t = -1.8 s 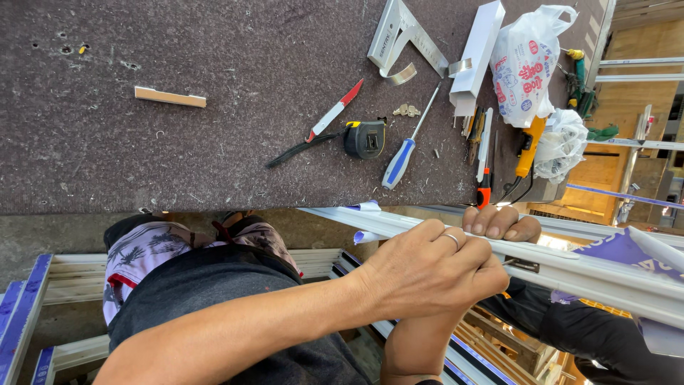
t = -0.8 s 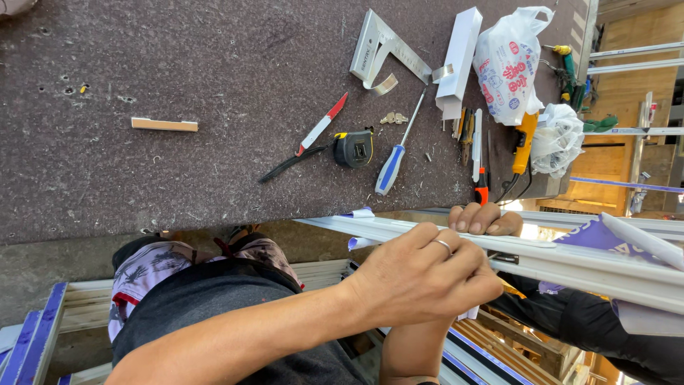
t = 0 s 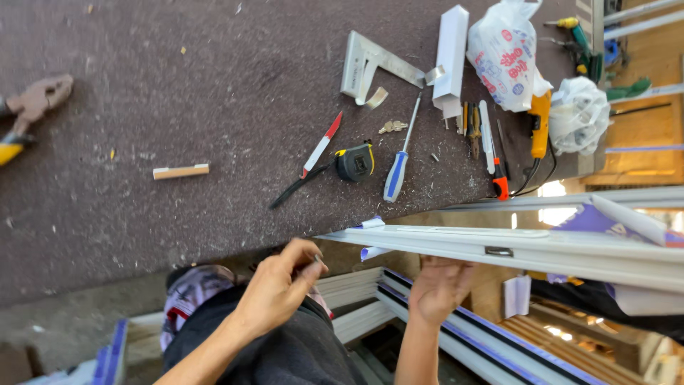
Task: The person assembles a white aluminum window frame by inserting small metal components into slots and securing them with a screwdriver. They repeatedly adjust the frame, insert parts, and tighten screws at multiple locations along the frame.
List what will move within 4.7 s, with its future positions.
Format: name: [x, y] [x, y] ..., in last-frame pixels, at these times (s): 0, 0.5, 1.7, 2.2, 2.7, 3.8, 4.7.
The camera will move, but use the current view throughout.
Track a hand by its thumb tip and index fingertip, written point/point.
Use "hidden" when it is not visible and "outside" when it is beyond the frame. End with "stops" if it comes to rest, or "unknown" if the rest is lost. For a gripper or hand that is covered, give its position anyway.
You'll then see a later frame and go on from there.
thin metal drill bit: [320, 261] [384, 282] [531, 270] [530, 267] hidden [619, 344] hidden
left hand: [318, 268]/[316, 258] [375, 295]/[375, 287] [529, 270]/[528, 266] [547, 262]/[545, 263] [605, 248]/[601, 250] [592, 331]/[588, 332] outside
right hand: [451, 274]/[465, 250] [398, 271]/[393, 269] [535, 273]/[535, 271] [525, 268]/[521, 265] [584, 249]/[587, 249] [619, 353]/[618, 350] outside

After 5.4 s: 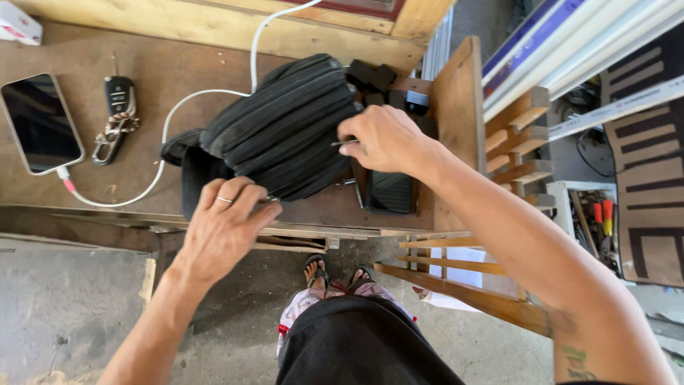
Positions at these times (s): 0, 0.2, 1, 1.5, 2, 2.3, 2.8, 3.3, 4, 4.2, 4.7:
black zippered waist bag: [280, 128] [277, 126] [285, 119] [282, 120] [279, 115] [278, 115] [276, 111] stops
thin metal drill bit: [344, 142] hidden hidden hidden hidden hidden hidden hidden [360, 154] [361, 151] hidden
thin metal drill bit: hidden hidden hidden hidden hidden hidden hidden hidden hidden [327, 158] [277, 151]
small clear plastic packet: hidden hidden hidden hidden hidden hidden [314, 153] [314, 152] [326, 171] [317, 170] [306, 168]
left hand: [264, 222]/[277, 206] [286, 215]/[283, 190] [323, 176]/[319, 164] [315, 164]/[318, 156] [311, 160]/[317, 149] [310, 161]/[315, 150] [307, 159]/[310, 144] [309, 162]/[309, 146] [323, 182]/[318, 158] [323, 185]/[320, 155] [278, 179]/[276, 159]
right hand: [343, 151]/[349, 143] [338, 188]/[341, 181] [348, 230]/[333, 202] [349, 222]/[329, 202] [326, 190]/[319, 186] [325, 191]/[318, 187] [316, 176]/[311, 171] [325, 162]/[319, 156] [336, 159]/[336, 158] [334, 167]/[331, 155] [318, 184]/[309, 177]

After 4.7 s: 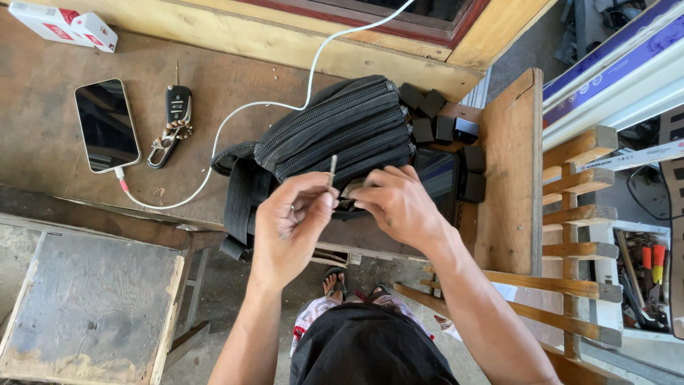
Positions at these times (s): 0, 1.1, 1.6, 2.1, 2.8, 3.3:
thin metal drill bit: [332, 172] [287, 182] [282, 175] hidden hidden outside
left hand: [331, 200]/[330, 180] [303, 202]/[288, 189] [293, 185]/[278, 182] [453, 288]/[448, 279] outside outside
right hand: [364, 206]/[356, 198] [325, 212]/[331, 211] [404, 164]/[415, 165] unknown

